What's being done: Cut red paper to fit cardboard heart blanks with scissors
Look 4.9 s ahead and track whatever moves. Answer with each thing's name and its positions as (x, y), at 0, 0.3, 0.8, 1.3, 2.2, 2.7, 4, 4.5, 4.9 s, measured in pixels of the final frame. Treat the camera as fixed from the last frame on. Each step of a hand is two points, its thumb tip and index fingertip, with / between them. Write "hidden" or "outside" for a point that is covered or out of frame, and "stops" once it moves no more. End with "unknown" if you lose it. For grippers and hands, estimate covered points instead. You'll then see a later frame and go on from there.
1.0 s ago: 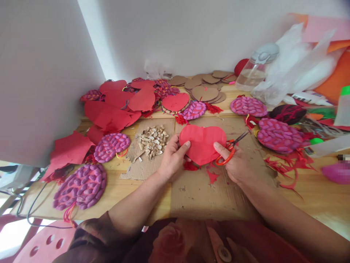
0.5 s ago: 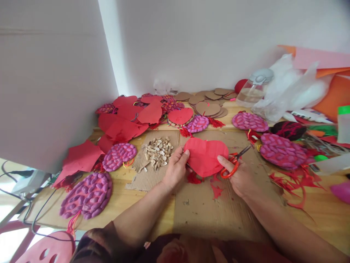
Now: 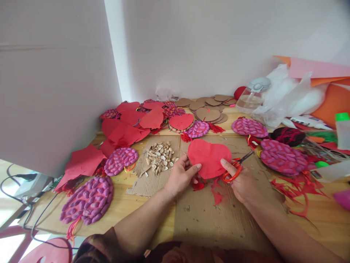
red-handled scissors: (238, 163) (241, 162) (231, 167) (229, 167) (241, 162) (251, 161) (262, 164) (280, 165) (289, 165)
heart blank with trimmed red paper: (209, 158) (202, 152) (188, 143) (210, 111) (208, 123) stops
bunch of red paper scraps: (216, 190) (216, 190) (216, 190) (216, 190) (216, 190) (236, 182) (239, 187) (245, 183) (251, 187)
left hand: (202, 164)/(198, 158) (197, 159)/(193, 155) (192, 152)/(186, 150) (208, 119)/(205, 119) (204, 170)/(202, 160) (234, 184)/(236, 166) (230, 202)/(231, 179) (247, 217)/(246, 185) (228, 193)/(230, 172)

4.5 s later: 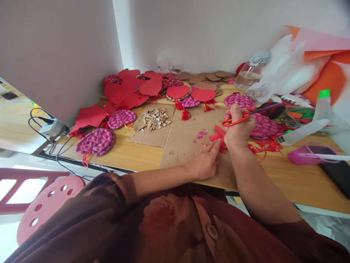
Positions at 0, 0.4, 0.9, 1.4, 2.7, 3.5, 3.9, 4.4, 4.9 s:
red-handled scissors: (244, 116) (250, 115) (241, 116) (201, 131) (197, 142) (200, 136) stops
left hand: (216, 161)/(221, 140) (205, 146)/(211, 132) (207, 138)/(214, 132) (173, 118)/(174, 116) (217, 126)/(221, 124) (174, 115)/(179, 109) (169, 110)/(171, 110) (139, 86)/(140, 89) (146, 81)/(145, 83)
right hand: (236, 102)/(229, 114) (248, 99)/(234, 112) (230, 104)/(225, 115) (189, 127)/(192, 135) (182, 143)/(189, 147) (187, 135)/(192, 142) (187, 135)/(187, 140) (185, 136)/(188, 144) (185, 136)/(190, 144)

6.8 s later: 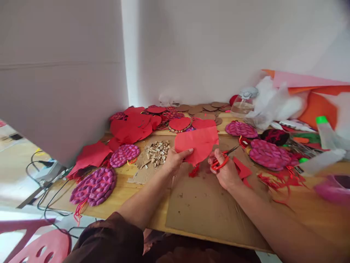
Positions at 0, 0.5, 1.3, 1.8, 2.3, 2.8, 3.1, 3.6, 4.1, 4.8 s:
red-handled scissors: (223, 158) (223, 155) (224, 157) (226, 160) (226, 162) (224, 159) (235, 155) (220, 160) (220, 162) (209, 176)
heart blank with oversized red paper: (197, 143) (197, 146) (200, 146) (201, 146) (190, 142) (197, 151) (209, 141) (195, 146) (195, 146) (203, 151)
left hand: (195, 150)/(192, 145) (189, 148)/(189, 148) (183, 144)/(184, 147) (208, 171)/(203, 143) (182, 143)/(182, 137) (189, 148)/(189, 143) (186, 150)/(196, 147) (196, 153)/(193, 146) (197, 156)/(188, 143) (200, 165)/(201, 163)
right hand: (215, 149)/(212, 158) (210, 151)/(213, 157) (208, 153)/(215, 159) (208, 154)/(217, 162) (209, 156)/(211, 162) (207, 157)/(212, 160) (220, 146)/(219, 151) (204, 158)/(208, 157) (206, 158)/(210, 161) (198, 171)/(196, 168)

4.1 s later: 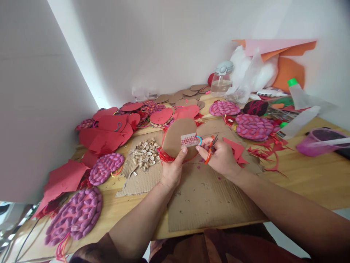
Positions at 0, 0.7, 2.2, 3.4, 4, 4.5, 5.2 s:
red-handled scissors: (211, 148) (203, 166) (207, 161) (211, 166) (205, 170) (202, 174) (195, 164)
heart blank with oversized red paper: (181, 139) (190, 142) (196, 143) (198, 144) (197, 147) (189, 143) (163, 136)
left hand: (186, 148)/(174, 136) (191, 156)/(192, 153) (194, 157)/(198, 148) (193, 160)/(198, 151) (198, 158)/(204, 147) (187, 155)/(188, 150) (160, 138)/(155, 131)
right hand: (196, 148)/(201, 149) (191, 164)/(188, 161) (195, 156)/(194, 156) (197, 157)/(196, 159) (194, 162)/(188, 162) (190, 169)/(182, 158) (192, 165)/(200, 170)

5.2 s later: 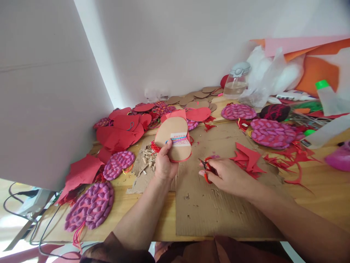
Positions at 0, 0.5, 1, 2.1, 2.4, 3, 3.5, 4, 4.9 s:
heart blank with oversized red paper: (173, 138) (175, 138) (181, 141) (181, 142) stops
left hand: (171, 140)/(166, 133) (172, 140)/(169, 133) (179, 143)/(177, 136) (179, 143)/(176, 137) (180, 144)/(178, 138) stops
right hand: (202, 170)/(210, 175) (201, 169)/(209, 170) (200, 169)/(213, 172) (200, 166)/(211, 174) (200, 166)/(212, 174) (200, 167)/(207, 175) (203, 161)/(202, 174) (202, 161)/(207, 174) (198, 168)/(210, 176)

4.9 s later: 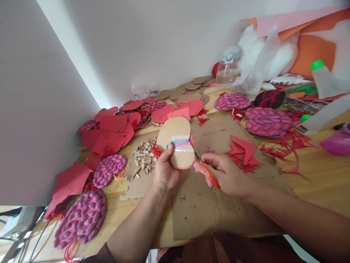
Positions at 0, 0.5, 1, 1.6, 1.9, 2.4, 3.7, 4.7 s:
red-handled scissors: (203, 164) (206, 169) (213, 184) (216, 183) (216, 184) stops
heart blank with oversized red paper: (176, 141) (174, 143) (176, 152) (178, 157) (180, 159) (180, 160) (183, 160) (185, 161)
left hand: (172, 143)/(171, 136) (168, 143)/(167, 138) (170, 152)/(169, 138) (173, 156)/(173, 140) (176, 158)/(178, 146) (176, 161)/(179, 150) (178, 159)/(182, 151) (180, 160)/(185, 153)
right hand: (191, 168)/(206, 175) (199, 180)/(208, 177) (207, 202)/(219, 193) (211, 202)/(223, 195) (213, 203)/(224, 196) (210, 200)/(217, 196) (209, 198)/(215, 195) (207, 196)/(215, 196)

